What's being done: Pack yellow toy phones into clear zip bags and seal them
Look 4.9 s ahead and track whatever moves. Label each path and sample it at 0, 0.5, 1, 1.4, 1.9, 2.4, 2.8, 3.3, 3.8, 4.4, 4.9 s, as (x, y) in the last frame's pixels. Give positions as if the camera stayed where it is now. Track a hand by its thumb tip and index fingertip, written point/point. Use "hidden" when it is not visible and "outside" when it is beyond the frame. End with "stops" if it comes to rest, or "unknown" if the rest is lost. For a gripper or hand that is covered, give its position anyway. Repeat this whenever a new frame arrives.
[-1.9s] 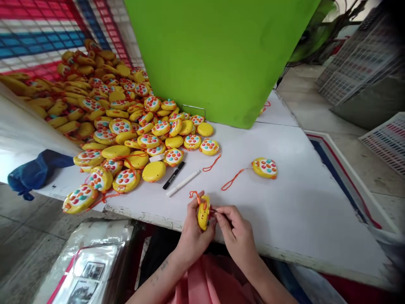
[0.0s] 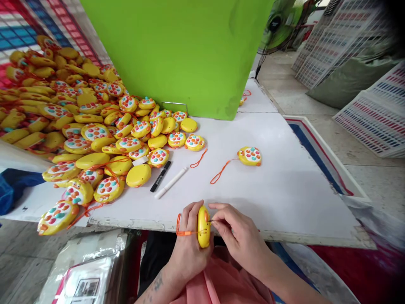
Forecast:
yellow toy phone with orange strap: (203, 227) (193, 246) (194, 243) (193, 242) stops
thin metal tool with red handle: (211, 222) (200, 237) (202, 237) (200, 238) (198, 236) (195, 235) (213, 236) (213, 238) (214, 237) (195, 246) (213, 240)
left hand: (205, 231)/(202, 202) (197, 251)/(190, 220) (198, 249)/(191, 215) (197, 247)/(191, 215) (198, 246)/(189, 216) (197, 244)/(189, 215) (197, 248)/(189, 217) (195, 252)/(189, 218) (195, 254)/(189, 217) (194, 248)/(187, 216) (194, 252)/(189, 216)
right hand: (219, 221)/(215, 224) (207, 246)/(197, 246) (209, 247)/(199, 244) (207, 246)/(198, 244) (204, 244)/(196, 243) (202, 245)/(194, 242) (201, 233)/(195, 235) (202, 238)/(193, 243) (203, 238)/(192, 242) (200, 243)/(193, 249) (201, 239)/(192, 242)

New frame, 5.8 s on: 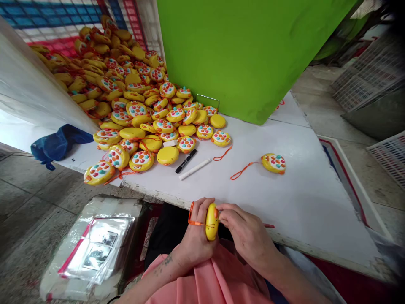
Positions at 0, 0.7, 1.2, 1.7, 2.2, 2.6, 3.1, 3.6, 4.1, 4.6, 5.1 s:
yellow toy phone with orange strap: (211, 221) (210, 224) (214, 223) (217, 224) (218, 223) (223, 222) stops
thin metal tool with red handle: (240, 222) (229, 225) (231, 227) (235, 229) (236, 228) (239, 228) stops
left hand: (211, 233)/(216, 201) (213, 233)/(214, 202) (217, 228)/(213, 200) (220, 227)/(217, 202) (221, 227)/(218, 202) (223, 224)/(220, 200) stops
right hand: (228, 219)/(216, 220) (224, 225)/(220, 228) (228, 228)/(223, 229) (231, 228)/(228, 231) (231, 228)/(230, 233) (235, 225)/(235, 230) (235, 229)/(235, 234) (237, 226)/(237, 230) (235, 228)/(236, 232) (235, 229)/(234, 234) (235, 224)/(236, 230)

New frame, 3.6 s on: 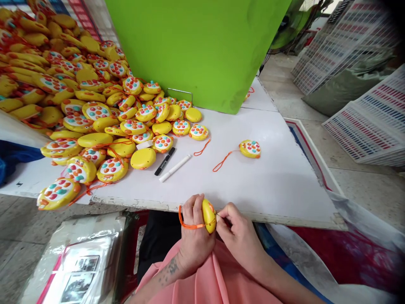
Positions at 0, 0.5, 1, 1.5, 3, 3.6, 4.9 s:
yellow toy phone with orange strap: (209, 216) (207, 218) (207, 218) (207, 218) (205, 218) (210, 221) (172, 256)
thin metal tool with red handle: (225, 220) (224, 221) (224, 222) (225, 220) (222, 220) (223, 210) (192, 242)
left hand: (210, 217)/(203, 196) (208, 217)/(202, 196) (209, 219)/(202, 197) (208, 218)/(202, 197) (207, 219)/(201, 198) (208, 222)/(205, 199) (168, 260)/(176, 238)
right hand: (221, 218)/(221, 222) (219, 220)/(220, 225) (219, 222)/(219, 226) (218, 217)/(220, 222) (219, 221)/(218, 224) (217, 207)/(220, 211) (189, 244)/(185, 248)

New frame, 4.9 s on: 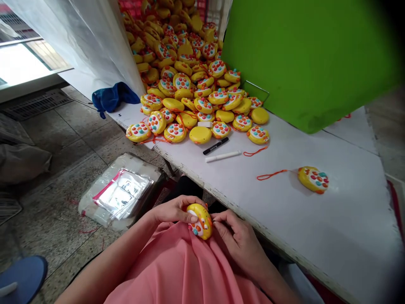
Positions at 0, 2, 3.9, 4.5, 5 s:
yellow toy phone with orange strap: (199, 221) (199, 240) (202, 247) stops
thin metal tool with red handle: (221, 223) (222, 239) (226, 242) stops
left hand: (198, 222)/(206, 211) (215, 225)/(214, 231) (211, 231)/(213, 236) (212, 235)/(214, 236) (211, 232)/(214, 238)
right hand: (218, 223)/(214, 224) (217, 238)/(213, 243) (220, 243)/(218, 248) (219, 242)/(218, 248) (218, 239)/(217, 245)

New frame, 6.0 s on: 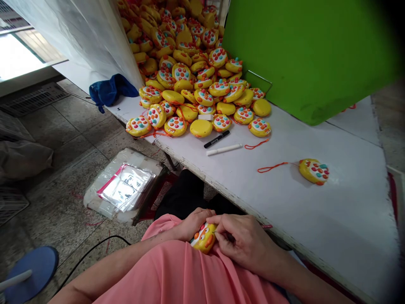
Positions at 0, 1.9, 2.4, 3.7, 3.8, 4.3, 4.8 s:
yellow toy phone with orange strap: (204, 237) (168, 125) (231, 166) (232, 167) stops
thin metal tool with red handle: (228, 236) (212, 184) (260, 170) (252, 178) stops
left hand: (213, 223)/(216, 226) (161, 120)/(165, 113) (237, 173)/(234, 158) (231, 174)/(237, 159) stops
right hand: (220, 233)/(216, 238) (213, 187)/(212, 192) (259, 172)/(255, 172) (243, 172)/(241, 172) stops

